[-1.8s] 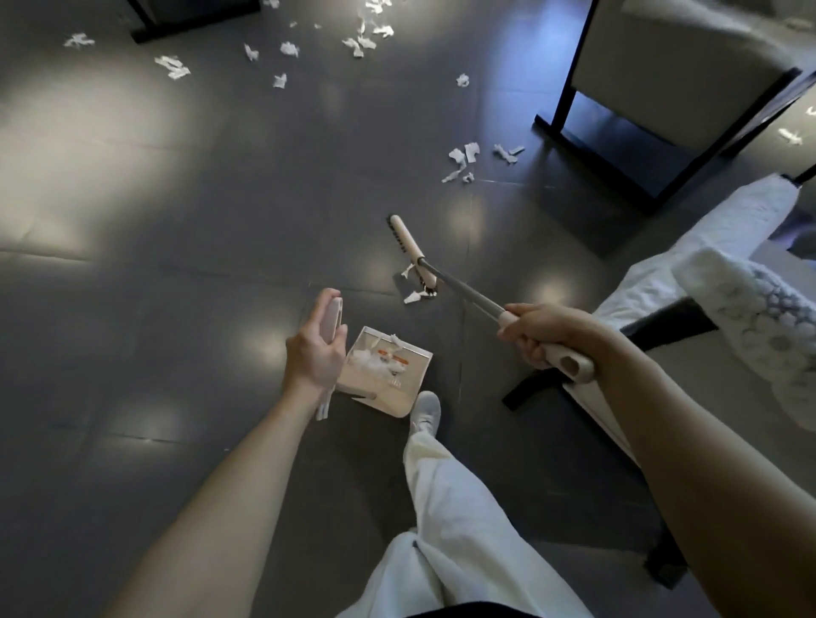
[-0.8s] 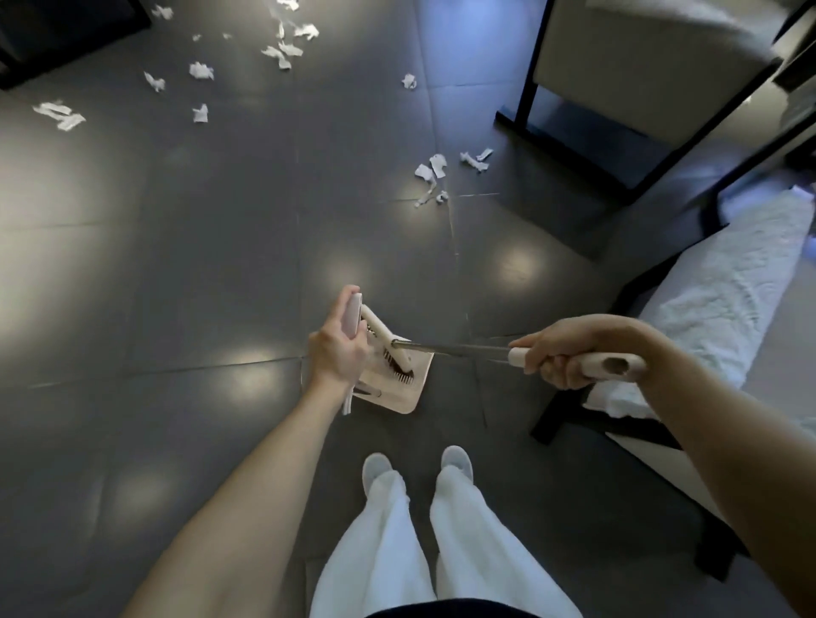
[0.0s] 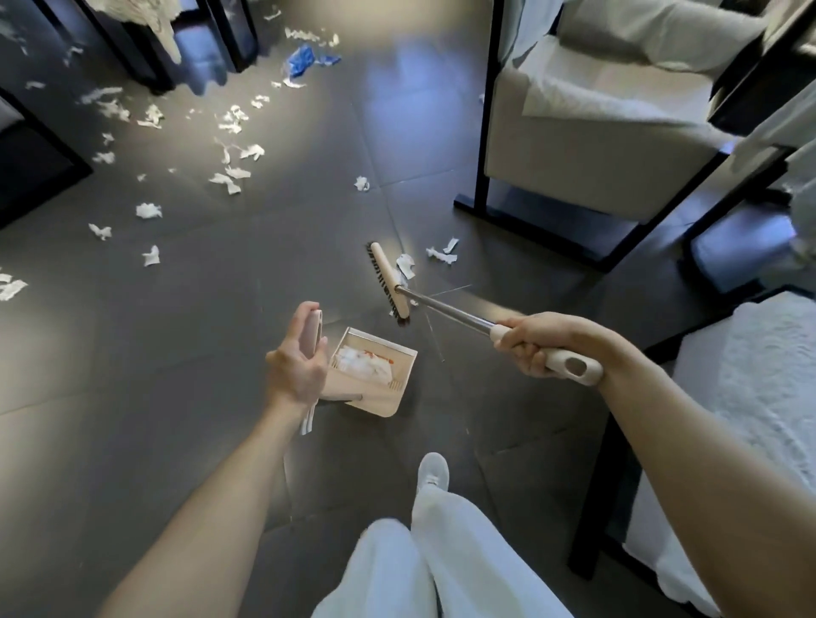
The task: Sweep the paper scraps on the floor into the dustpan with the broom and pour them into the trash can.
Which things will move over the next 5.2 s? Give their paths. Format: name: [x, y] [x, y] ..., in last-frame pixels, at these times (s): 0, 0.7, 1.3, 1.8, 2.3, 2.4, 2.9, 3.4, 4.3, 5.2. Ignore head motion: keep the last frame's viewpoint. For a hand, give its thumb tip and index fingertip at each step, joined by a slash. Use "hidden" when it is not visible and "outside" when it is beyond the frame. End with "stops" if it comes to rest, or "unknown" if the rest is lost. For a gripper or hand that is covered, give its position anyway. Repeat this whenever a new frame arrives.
broom with metal pole and cream handle: [456, 313] [473, 192] [447, 209] [408, 176] [391, 75] [388, 61] [354, 37] outside outside outside
beige long-handled dustpan: [365, 375] [381, 247] [393, 216] [350, 199] [335, 106] [331, 91] [311, 59] [326, 5] outside outside
twisted white paper scrap: [442, 254] [442, 254] [418, 287] hidden hidden hidden hidden hidden hidden hidden
left hand: [324, 338]/[319, 308] [346, 215]/[346, 192] [352, 181]/[348, 162] [318, 165]/[315, 144] [293, 77]/[288, 53] [292, 62]/[289, 39] [286, 26]/[286, 12] outside outside outside
right hand: [499, 348]/[485, 332] [498, 223]/[496, 208] [482, 226]/[467, 227] [453, 192]/[433, 182] [418, 92]/[411, 87] [411, 77]/[405, 74] [370, 48]/[366, 59] outside outside outside

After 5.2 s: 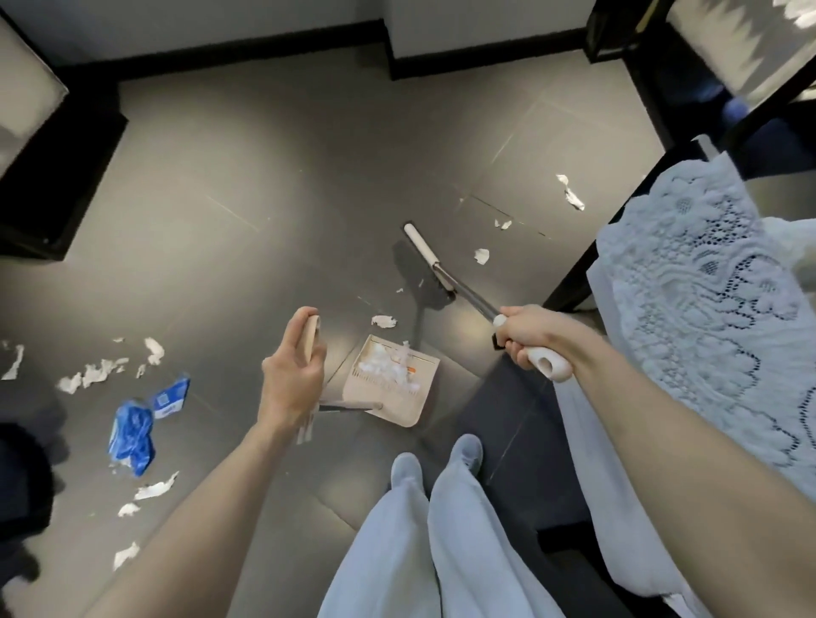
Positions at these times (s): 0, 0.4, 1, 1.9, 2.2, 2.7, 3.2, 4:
broom with metal pole and cream handle: [474, 299] [414, 319] [416, 275] [523, 166] [482, 176] [416, 151] [321, 184] [243, 112]
beige long-handled dustpan: [386, 382] [344, 365] [323, 288] [445, 156] [428, 153] [336, 134] [220, 168] [190, 108]
left hand: [319, 342]/[321, 319] [281, 314]/[278, 286] [296, 235]/[299, 207] [427, 107]/[440, 82] [421, 95]/[433, 72] [324, 83]/[333, 57] [206, 112]/[214, 89] [182, 60]/[188, 38]
right hand: [505, 340]/[490, 314] [451, 352]/[438, 329] [452, 320]/[445, 288] [529, 200]/[530, 194] [505, 201]/[498, 201] [415, 185]/[435, 173] [307, 219]/[340, 208] [231, 136]/[260, 132]

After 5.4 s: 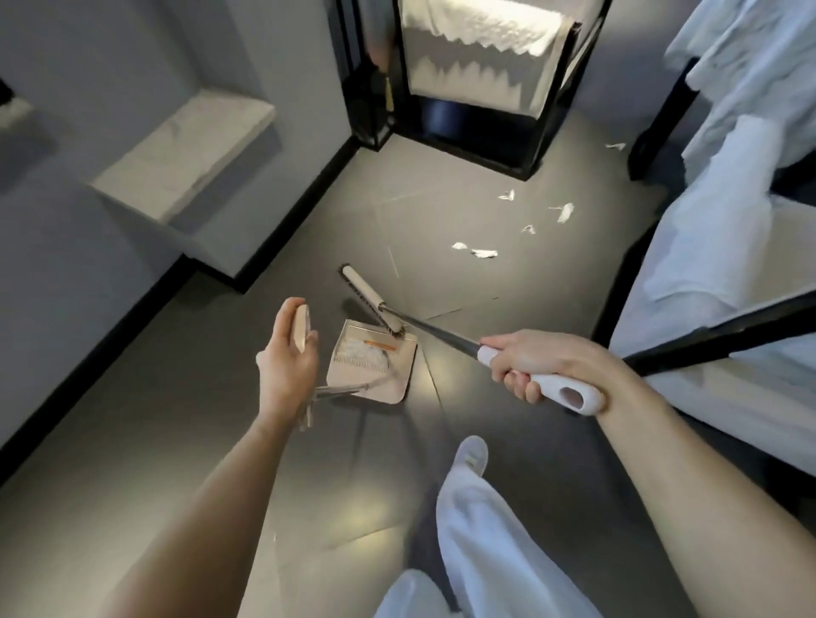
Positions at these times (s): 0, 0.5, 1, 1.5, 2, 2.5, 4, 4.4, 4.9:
broom with metal pole and cream handle: [449, 338] [537, 176] [501, 161] [535, 135] [634, 96] [597, 107] [688, 10] [671, 33] [585, 76]
beige long-handled dustpan: [369, 364] [455, 212] [442, 153] [466, 121] [535, 97] [554, 74] outside [623, 9] [542, 48]
thin white paper strip: [616, 147] [616, 147] [616, 147] [616, 147] [616, 147] [616, 147] hidden [657, 15] [602, 50]
left hand: [311, 330]/[306, 302] [413, 170]/[412, 148] [428, 101]/[430, 83] [459, 89]/[470, 60] [524, 66]/[536, 40] [543, 47]/[557, 19] outside outside [535, 28]/[546, 9]
right hand: [496, 372]/[469, 340] [563, 210]/[545, 194] [510, 188]/[513, 183] [561, 158]/[553, 150] [642, 115]/[646, 113] [620, 119]/[607, 126] [700, 21]/[692, 27] [684, 45]/[678, 48] [601, 87]/[595, 88]

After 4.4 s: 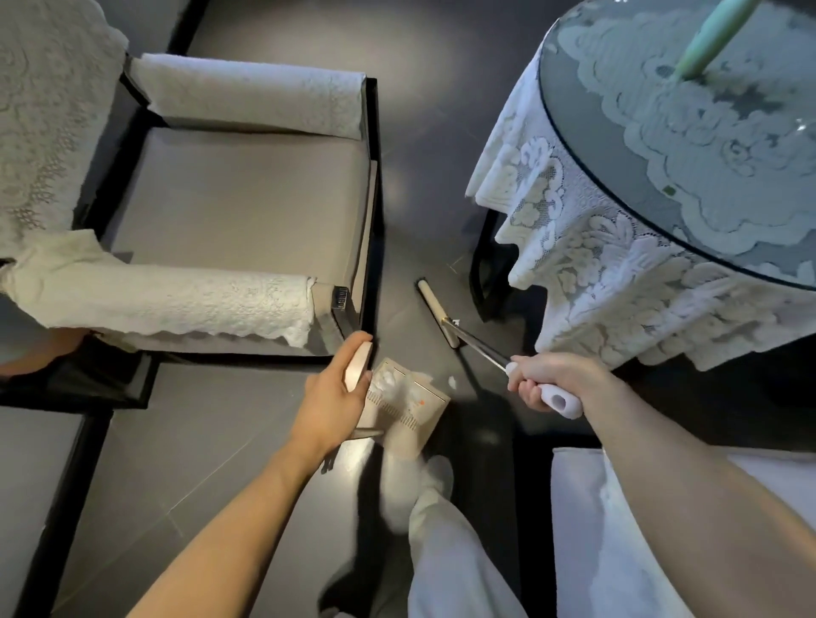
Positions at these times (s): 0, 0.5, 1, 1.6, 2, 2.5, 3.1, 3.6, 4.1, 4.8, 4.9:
broom with metal pole and cream handle: [485, 350] [383, 599] outside outside outside outside outside outside outside hidden hidden
beige long-handled dustpan: [399, 408] outside outside outside outside outside outside outside outside hidden hidden
thin white paper strip: [454, 322] [411, 417] [342, 569] outside outside hidden hidden hidden hidden hidden hidden
left hand: [365, 372]/[373, 334] [233, 617]/[241, 569] outside outside outside outside outside outside outside unknown
right hand: [512, 387]/[504, 375] outside outside outside outside outside outside outside unknown

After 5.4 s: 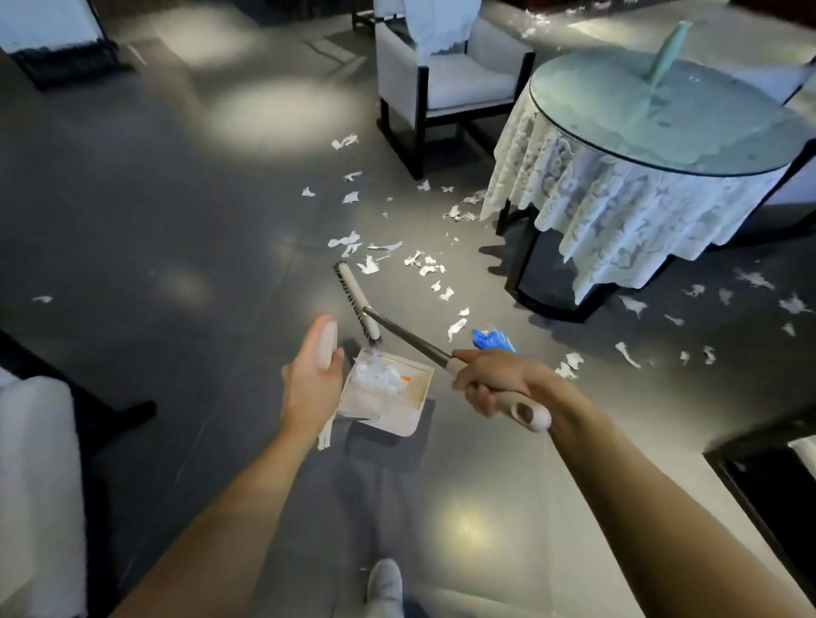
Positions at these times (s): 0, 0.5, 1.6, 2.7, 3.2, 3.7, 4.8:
broom with metal pole and cream handle: [418, 343] [376, 136] outside outside outside outside outside
beige long-handled dustpan: [381, 392] [362, 168] outside outside outside outside outside
left hand: [337, 350]/[334, 317] [322, 136]/[318, 111] outside outside outside outside outside
right hand: [455, 386]/[441, 370] [391, 162]/[380, 149] outside outside outside outside outside

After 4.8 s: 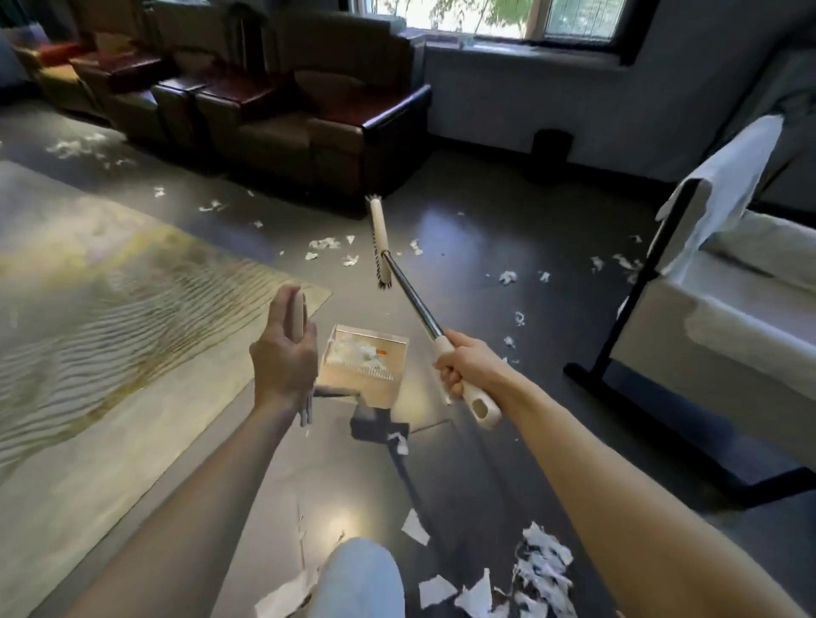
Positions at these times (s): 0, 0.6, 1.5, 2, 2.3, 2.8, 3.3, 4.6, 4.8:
broom with metal pole and cream handle: [418, 303] [427, 142] [502, 59] [545, 44] [557, 47] [559, 46] [565, 43] [563, 55] [564, 55]
beige long-handled dustpan: [360, 368] [385, 152] [470, 50] [510, 28] [528, 17] [531, 21] [537, 30] [548, 40] [550, 39]
left hand: [309, 316]/[301, 288] [372, 123]/[369, 104] [461, 34]/[463, 21] [505, 15]/[511, 3] [527, 28]/[539, 19] [538, 33]/[548, 29] [538, 51]/[549, 48] [521, 77]/[532, 79] [518, 80]/[529, 82]
right hand: [439, 366]/[423, 340] [431, 170]/[434, 159] [494, 74]/[507, 73] [534, 55]/[548, 57] [544, 57]/[557, 59] [546, 52]/[559, 56] [551, 51]/[564, 54] [549, 60]/[561, 65] [549, 61]/[562, 65]

